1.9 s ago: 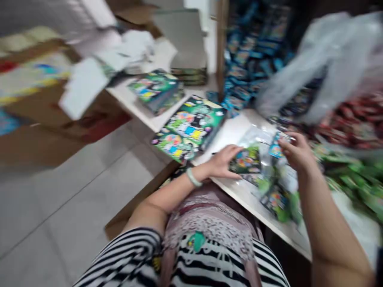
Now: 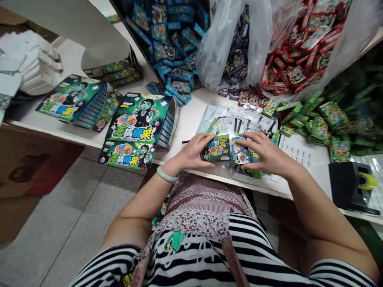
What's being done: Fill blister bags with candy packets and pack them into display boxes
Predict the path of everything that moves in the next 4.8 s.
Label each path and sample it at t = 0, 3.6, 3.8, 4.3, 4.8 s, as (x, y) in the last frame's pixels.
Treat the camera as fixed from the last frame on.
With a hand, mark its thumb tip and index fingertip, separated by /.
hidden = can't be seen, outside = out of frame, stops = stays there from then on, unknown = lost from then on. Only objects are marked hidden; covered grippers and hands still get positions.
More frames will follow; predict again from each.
green and black printed blister bag: (218, 149) (208, 179) (206, 182) (199, 152) (199, 156)
left hand: (214, 166)/(216, 135) (206, 174)/(207, 152) (196, 170)/(194, 146) (169, 158)/(165, 144) (175, 154)/(173, 144)
right hand: (243, 165)/(235, 143) (214, 172)/(213, 156) (214, 170)/(214, 154) (210, 155)/(202, 143) (210, 154)/(200, 143)

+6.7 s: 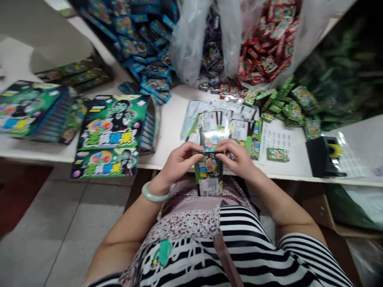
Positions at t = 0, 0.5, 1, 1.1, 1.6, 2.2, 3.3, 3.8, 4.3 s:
green and black printed blister bag: (209, 172) (212, 169) (213, 167) (213, 167) (215, 168) (211, 168) (207, 153) (215, 141) hidden
green cartoon display box with lid: (116, 133) (116, 133) (116, 133) (116, 133) (116, 133) (116, 133) (116, 133) (116, 133) (129, 135)
left hand: (205, 156)/(202, 152) (202, 147)/(200, 147) (204, 146)/(202, 145) (205, 146)/(202, 145) (213, 148)/(210, 148) (210, 144)/(208, 146) (194, 160)/(194, 156) (148, 182)/(158, 171) (40, 86)/(5, 53)
right hand: (216, 156)/(216, 155) (269, 124)/(266, 123) (267, 127)/(265, 127) (268, 127)/(268, 128) (222, 143)/(225, 145) (211, 142)/(215, 143) (221, 135)/(215, 146) (213, 135)/(214, 123) unknown

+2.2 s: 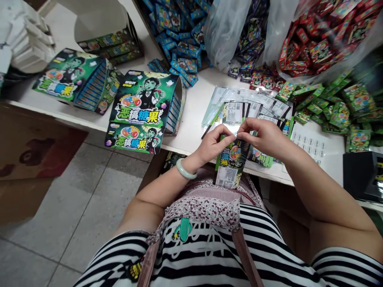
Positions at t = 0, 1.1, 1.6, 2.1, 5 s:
green and black printed blister bag: (231, 163) (232, 146) (238, 135) hidden hidden
left hand: (236, 137)/(231, 139) (219, 152)/(221, 148) (167, 163)/(176, 155) (82, 50)/(53, 10) (77, 55)/(74, 54)
right hand: (236, 135)/(239, 136) (250, 129)/(237, 140) (239, 127)/(241, 115) unknown

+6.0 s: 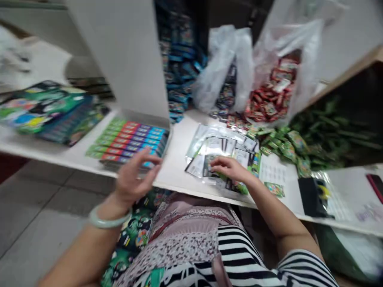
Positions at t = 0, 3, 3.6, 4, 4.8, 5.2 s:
green and black printed blister bag: (214, 156) (212, 188) (204, 203) (196, 191) (251, 208) (225, 234)

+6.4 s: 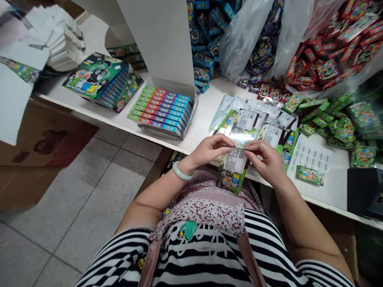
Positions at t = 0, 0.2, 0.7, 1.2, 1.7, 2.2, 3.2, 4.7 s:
green and black printed blister bag: (233, 168) (234, 168) (232, 136) (234, 130) stops
white sticker sheet: (312, 161) (312, 161) (312, 161) (307, 167) (322, 164) (318, 163) (319, 170) (316, 168)
left hand: (233, 151)/(231, 147) (234, 149)/(234, 148) (228, 111)/(226, 110) (262, 124)/(260, 122) (311, 148)/(313, 146) (308, 147)/(315, 141) (312, 152)/(308, 150) (313, 153)/(309, 152)
right hand: (245, 153)/(245, 152) (246, 151)/(246, 150) (284, 146)/(283, 138) (310, 155)/(316, 148) (346, 156)/(356, 149) (341, 162)/(340, 158) (343, 165)/(339, 168) (333, 160)/(330, 163)

